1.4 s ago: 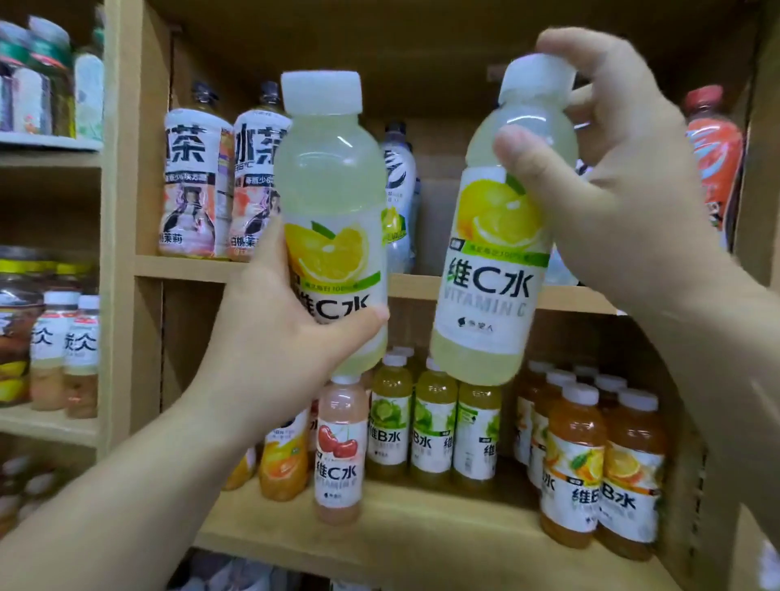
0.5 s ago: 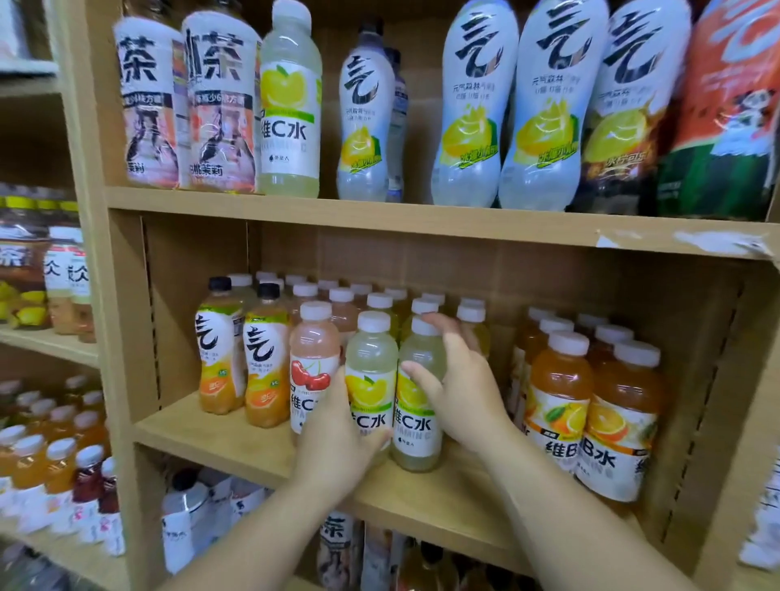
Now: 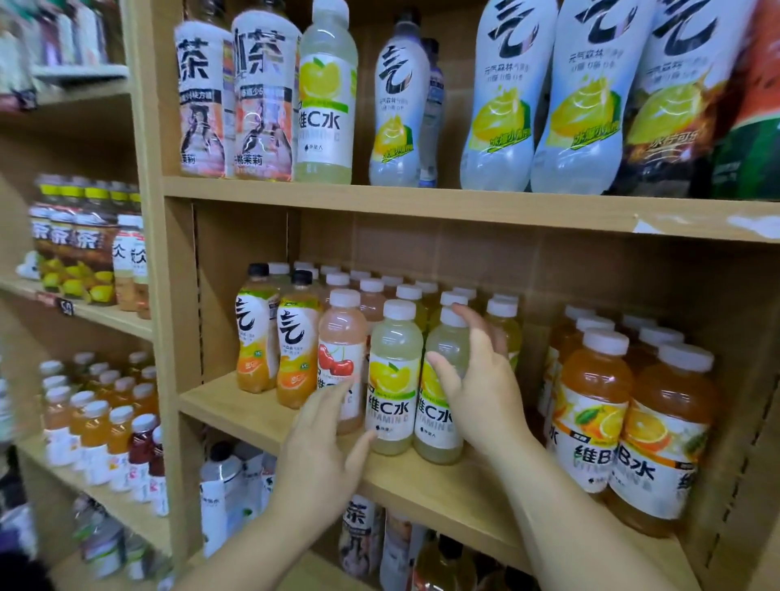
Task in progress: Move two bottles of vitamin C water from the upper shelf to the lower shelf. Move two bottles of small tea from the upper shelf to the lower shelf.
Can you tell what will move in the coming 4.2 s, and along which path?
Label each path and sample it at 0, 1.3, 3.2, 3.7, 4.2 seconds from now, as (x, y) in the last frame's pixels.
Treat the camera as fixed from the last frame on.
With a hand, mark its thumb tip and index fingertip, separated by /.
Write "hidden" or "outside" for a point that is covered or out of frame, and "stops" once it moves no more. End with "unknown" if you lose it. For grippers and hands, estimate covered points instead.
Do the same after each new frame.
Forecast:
lemon vitamin C water bottle: (444, 388) (462, 385) stops
peach iced tea bottle: (204, 91) (216, 106) (235, 564) (284, 567) (313, 541)
peach iced tea bottle: (264, 91) (293, 105) outside outside (362, 569)
left hand: (372, 433)/(348, 376) (228, 51)/outside (263, 561)/(247, 478) (307, 578)/(307, 514) (326, 572)/(326, 513)
right hand: (430, 350)/(455, 302) (228, 9)/outside outside/(348, 528) outside/(356, 546) (347, 573)/(365, 533)

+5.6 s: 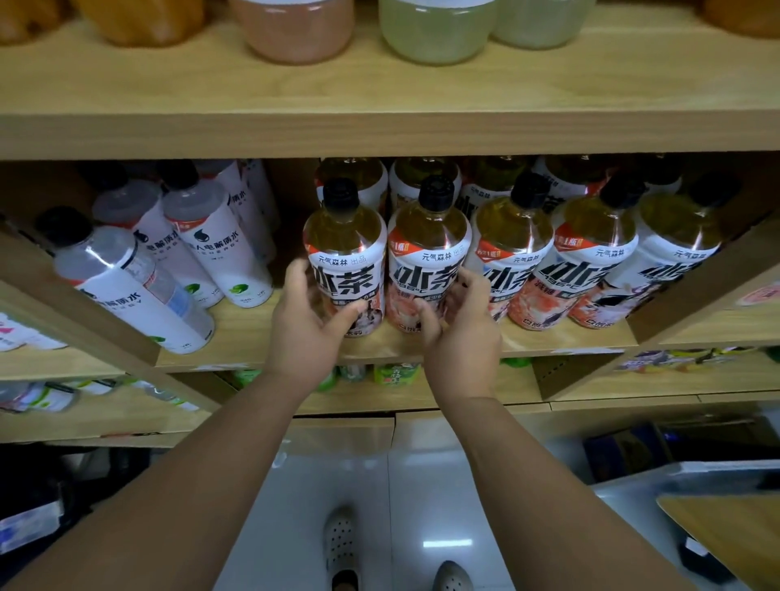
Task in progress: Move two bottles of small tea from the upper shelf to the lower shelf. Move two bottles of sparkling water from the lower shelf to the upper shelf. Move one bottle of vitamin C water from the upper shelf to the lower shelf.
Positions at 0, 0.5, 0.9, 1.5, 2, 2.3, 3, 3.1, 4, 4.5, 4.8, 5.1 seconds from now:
orange sparkling water bottle: (24, 15) (24, 15) (24, 15) (24, 15) outside outside hidden hidden hidden hidden hidden hidden
orange sparkling water bottle: (144, 17) (144, 17) (144, 17) (144, 17) outside outside hidden hidden hidden hidden hidden hidden
left hand: (362, 303)/(329, 263) (355, 299)/(288, 237) unknown
right hand: (423, 301)/(459, 271) (442, 280)/(475, 250) outside unknown

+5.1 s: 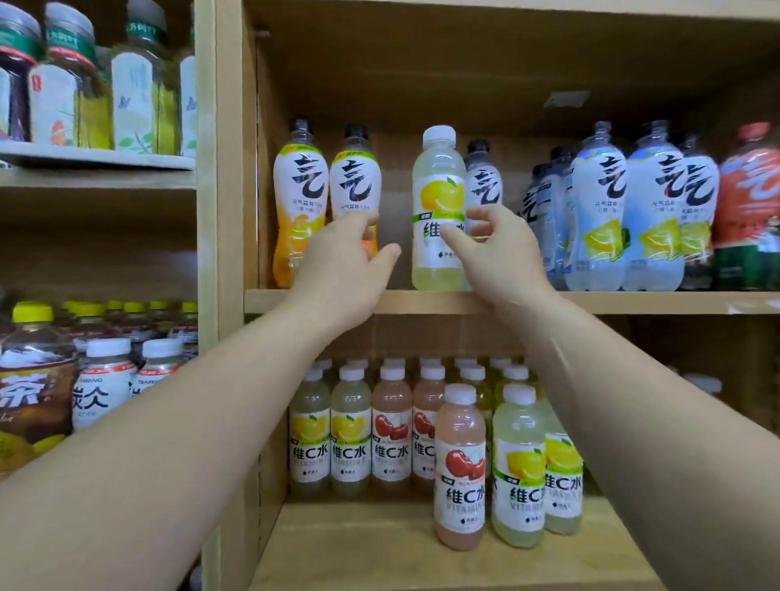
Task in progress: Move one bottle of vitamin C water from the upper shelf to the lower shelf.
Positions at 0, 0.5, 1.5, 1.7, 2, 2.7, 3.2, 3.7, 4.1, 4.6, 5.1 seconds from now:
lemon vitamin C water bottle: (519, 467) (519, 467) (519, 467) (519, 467) (519, 467) (519, 467) (519, 467) (519, 467) (544, 462) (532, 463) (436, 470)
lemon vitamin C water bottle: (562, 469) (562, 469) (562, 469) (562, 469) (562, 469) (562, 469) (559, 451) (587, 457) (587, 459) (588, 458) (570, 464)
lemon vitamin C water bottle: (439, 210) (438, 205) (330, 455) (323, 467) (307, 452) (300, 442) stops
cherry vitamin C water bottle: (459, 468) (459, 468) (459, 468) (459, 468) (459, 468) (459, 468) (464, 452) (468, 442) (476, 439) stops
left hand: (394, 243)/(377, 210) (441, 233)/(429, 231) (329, 498)/(326, 444) (285, 504)/(282, 473) (234, 518)/(196, 461) (411, 512)/(378, 455) (480, 497)/(454, 452) (484, 482)/(463, 454) (542, 473)/(506, 442) (547, 487)/(497, 445) (453, 500)/(415, 476)
right hand: (443, 224)/(463, 211) (430, 245)/(451, 207) (325, 523)/(350, 434) (315, 532)/(343, 450) (298, 511)/(320, 466) (468, 471)/(475, 468) (549, 484)/(575, 443) (583, 495)/(583, 454) (587, 500)/(584, 457) (585, 501)/(588, 457) (573, 516)/(574, 473)

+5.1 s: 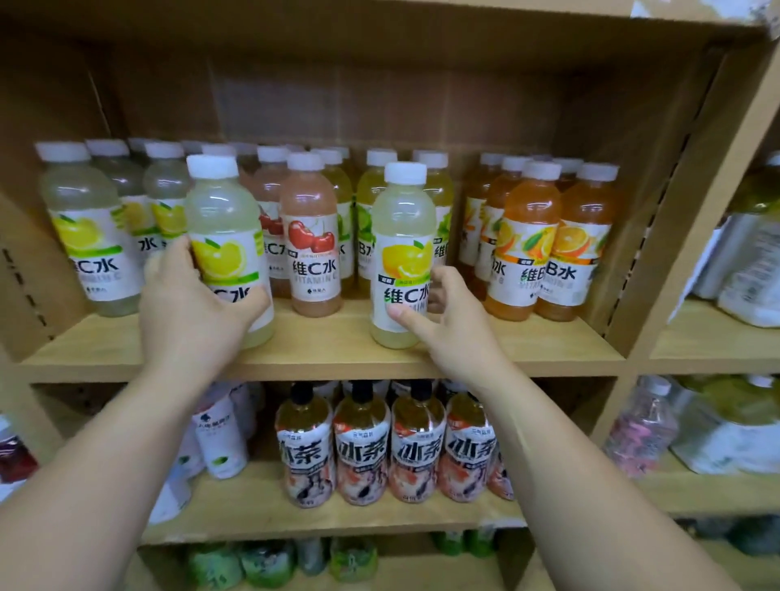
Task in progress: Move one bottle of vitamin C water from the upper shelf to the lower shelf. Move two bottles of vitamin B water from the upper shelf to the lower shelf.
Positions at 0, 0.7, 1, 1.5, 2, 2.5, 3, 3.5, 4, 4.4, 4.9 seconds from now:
lemon vitamin C water bottle: (228, 253) (151, 244) (154, 242) (151, 238) stops
lemon vitamin C water bottle: (402, 256) (278, 264) (256, 250) (259, 242) (267, 248) (201, 261) (153, 258) (132, 254) (114, 261) stops
cherry vitamin C water bottle: (311, 235) (311, 235) (311, 235) (311, 235) (311, 235) (311, 235) (311, 235) (311, 235) (312, 239) (257, 237) (255, 234)
left hand: (263, 290)/(219, 264) (176, 281)/(108, 225) (157, 304)/(98, 242) (151, 290)/(108, 233) (148, 285)/(109, 219) (53, 306)/(60, 264) (45, 326)/(48, 274) (72, 323)/(67, 282) (189, 322)/(178, 279) (174, 324)/(170, 288) (214, 337)/(203, 288)
right hand: (389, 306)/(415, 270) (227, 305)/(263, 265) (209, 289)/(237, 260) (203, 288)/(241, 258) (197, 289)/(238, 258) (103, 318)/(155, 280) (73, 330)/(99, 278) (174, 268)/(210, 248) (283, 290)/(320, 263) (223, 290)/(263, 260) (273, 309)/(313, 286)

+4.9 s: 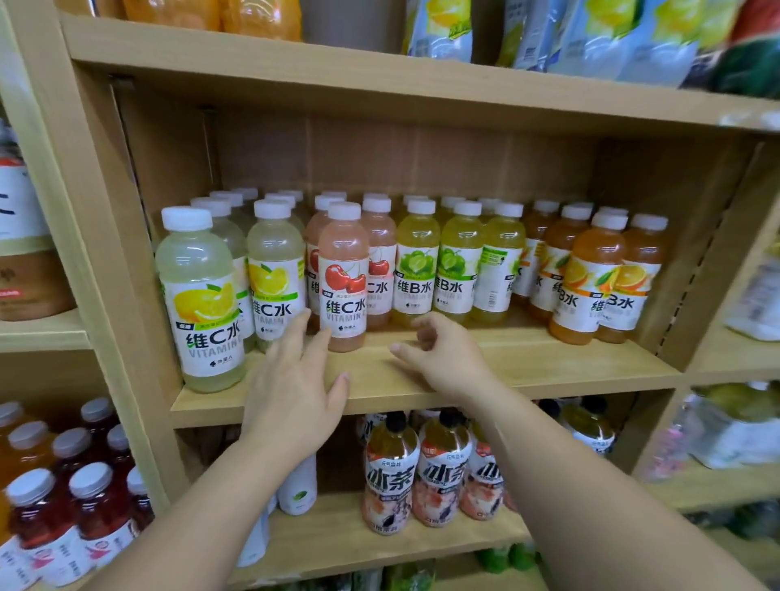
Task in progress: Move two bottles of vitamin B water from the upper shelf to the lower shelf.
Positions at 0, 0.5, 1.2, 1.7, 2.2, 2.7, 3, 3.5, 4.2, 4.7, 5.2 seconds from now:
orange vitamin B water bottle: hidden outside outside outside outside outside outside outside (750, 289) (608, 302) (590, 303)
orange vitamin B water bottle: hidden outside outside outside outside outside outside outside outside (667, 303) (637, 304)
left hand: (346, 373)/(322, 327) (566, 366)/(522, 315) outside outside outside outside outside outside (763, 257)/(773, 207) (624, 296)/(610, 248) (615, 336)/(573, 274)
right hand: (390, 344)/(413, 321) (642, 366)/(644, 348) outside outside outside outside outside outside outside (700, 286)/(681, 235) (640, 346)/(668, 301)

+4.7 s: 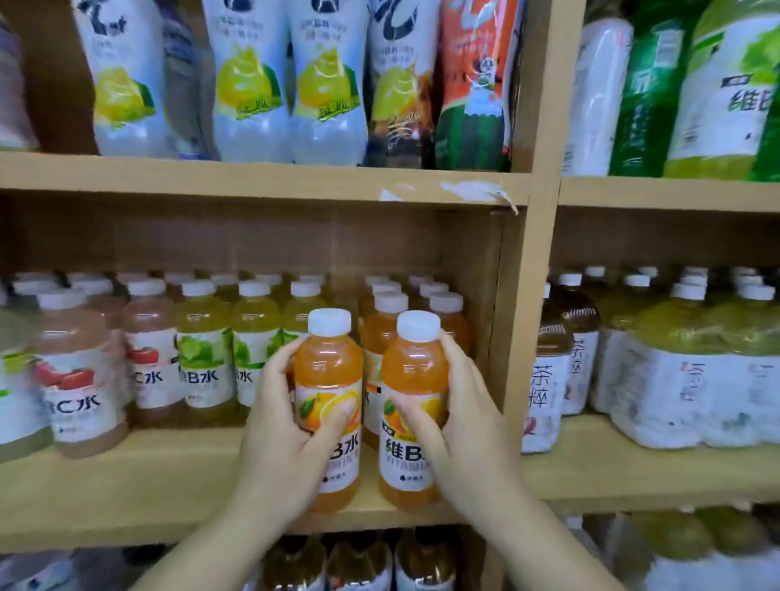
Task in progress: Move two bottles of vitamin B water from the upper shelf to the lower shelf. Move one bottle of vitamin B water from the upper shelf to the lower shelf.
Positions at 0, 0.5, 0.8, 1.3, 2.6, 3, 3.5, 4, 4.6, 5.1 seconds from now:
orange vitamin B water bottle: (328, 409) (342, 405) (371, 398) (394, 396) hidden hidden (402, 398) stops
orange vitamin B water bottle: (413, 409) (410, 405) (434, 400) (456, 395) hidden hidden (462, 401) stops
lime vitamin B water bottle: (725, 73) (725, 73) (725, 73) (725, 73) (740, 79) (739, 78) outside (373, 390) (197, 390) (205, 369)
left hand: (355, 400)/(309, 342) (354, 452)/(316, 369) (379, 452)/(348, 363) (405, 445)/(365, 357) (756, 80)/(685, 48) (738, 113)/(737, 93) outside (377, 458)/(368, 380) (177, 424)/(176, 380) (180, 411)/(187, 376)
right hand: (403, 396)/(435, 322) (394, 466)/(433, 405) (426, 450)/(467, 408) (449, 451)/(484, 393) (751, 113)/(770, 71) (740, 122)/(778, 43) outside (378, 489)/(434, 372) (189, 445)/(223, 357) (193, 419)/(228, 350)

